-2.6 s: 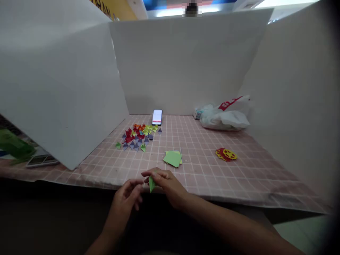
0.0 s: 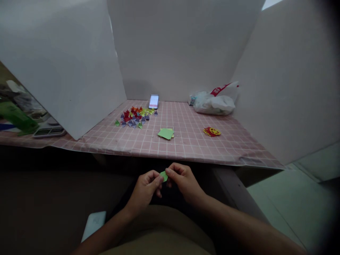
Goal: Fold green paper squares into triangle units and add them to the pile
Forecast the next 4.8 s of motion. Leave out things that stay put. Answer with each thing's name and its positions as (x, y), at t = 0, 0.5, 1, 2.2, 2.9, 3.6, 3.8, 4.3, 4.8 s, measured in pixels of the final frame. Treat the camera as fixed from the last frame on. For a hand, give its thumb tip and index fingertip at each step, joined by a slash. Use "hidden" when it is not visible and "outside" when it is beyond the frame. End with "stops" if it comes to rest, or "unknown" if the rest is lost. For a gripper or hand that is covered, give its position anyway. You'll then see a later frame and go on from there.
left hand: (164, 176)/(161, 185) (164, 178)/(165, 175) (162, 174)/(160, 180) (160, 175)/(158, 173) (160, 176)/(159, 171) (161, 176)/(159, 169) (161, 176)/(159, 171) stops
right hand: (165, 169)/(168, 179) (167, 167)/(172, 176) (162, 174)/(164, 178) (162, 171)/(163, 178) (162, 173)/(163, 178) (163, 176)/(164, 182) stops

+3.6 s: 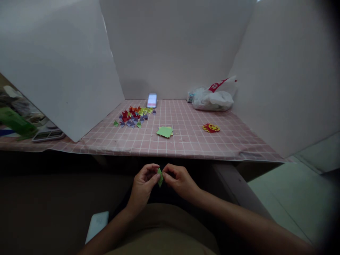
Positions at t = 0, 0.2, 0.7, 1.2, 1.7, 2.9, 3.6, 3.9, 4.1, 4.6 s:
left hand: (161, 174)/(159, 168) (161, 175)/(158, 169) (159, 174)/(159, 169) (158, 173)/(158, 171) (165, 180)/(156, 164) (160, 174)/(155, 170) (165, 176)/(165, 180) (161, 174)/(163, 178) stops

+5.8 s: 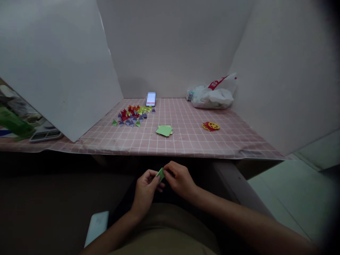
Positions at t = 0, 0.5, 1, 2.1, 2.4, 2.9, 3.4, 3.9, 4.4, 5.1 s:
left hand: (162, 173)/(161, 177) (161, 172)/(161, 175) (162, 172)/(162, 175) (159, 172)/(159, 172) (160, 174)/(162, 173) (160, 175)/(162, 174) (161, 175)/(163, 175) (160, 174)/(164, 174) (157, 171)/(159, 172) (155, 170)/(157, 171)

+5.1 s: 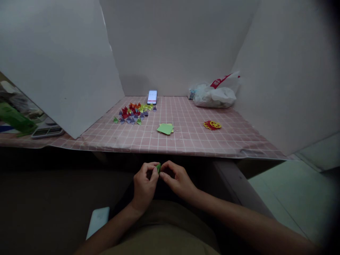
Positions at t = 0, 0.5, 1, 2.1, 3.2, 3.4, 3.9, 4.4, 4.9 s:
folded green paper piece: (158, 169) (162, 169) (165, 170) (162, 174) (159, 173) (159, 174) (160, 170) (159, 177) (160, 178)
left hand: (156, 169)/(158, 170) (159, 172)/(162, 173) (161, 173)/(164, 174) (160, 169)/(161, 171) (159, 167)/(157, 171) (160, 168)/(157, 172) (156, 167)/(159, 169) (159, 172)/(156, 175) (158, 172)/(158, 175)
right hand: (162, 173)/(161, 174) (162, 172)/(164, 177) (168, 173)/(166, 171) (164, 168)/(162, 167) (161, 171)/(162, 171) (160, 172)/(162, 174) (162, 169)/(163, 170) (159, 172)/(160, 175) (160, 174)/(161, 175)

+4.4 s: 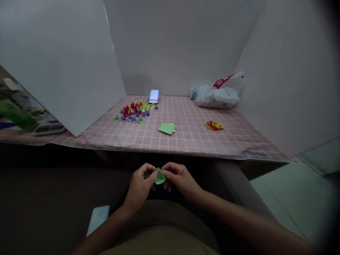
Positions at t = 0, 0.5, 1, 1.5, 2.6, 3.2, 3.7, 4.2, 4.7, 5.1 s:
folded green paper piece: (160, 177) (161, 178) (163, 178) (163, 180) (162, 181) (162, 181) (162, 183) (161, 185) (160, 175) (160, 170)
left hand: (160, 171)/(157, 175) (159, 172)/(159, 174) (161, 173)/(160, 173) (162, 175)/(160, 176) (161, 173)/(161, 178) (161, 173)/(160, 178) (162, 174)/(161, 177) (159, 173)/(159, 178) (154, 169)/(154, 172) (154, 168)/(152, 170)

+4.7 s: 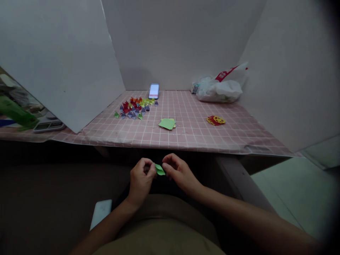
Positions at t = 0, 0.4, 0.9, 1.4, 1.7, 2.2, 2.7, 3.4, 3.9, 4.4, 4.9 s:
left hand: (155, 164)/(154, 167) (154, 163)/(152, 166) (158, 166)/(156, 169) (156, 166)/(154, 169) (157, 169)/(156, 172) (162, 170)/(159, 165) (162, 169)/(159, 170) (161, 165)/(161, 166) (162, 168)/(161, 169) (164, 170)/(162, 171) (161, 167)/(160, 170)
right hand: (162, 165)/(163, 165) (160, 170)/(164, 170) (163, 166)/(166, 169) (164, 167)/(164, 168) (165, 167)/(167, 170) (165, 168)/(166, 173) (163, 166)/(164, 166) (163, 168)/(164, 166) stops

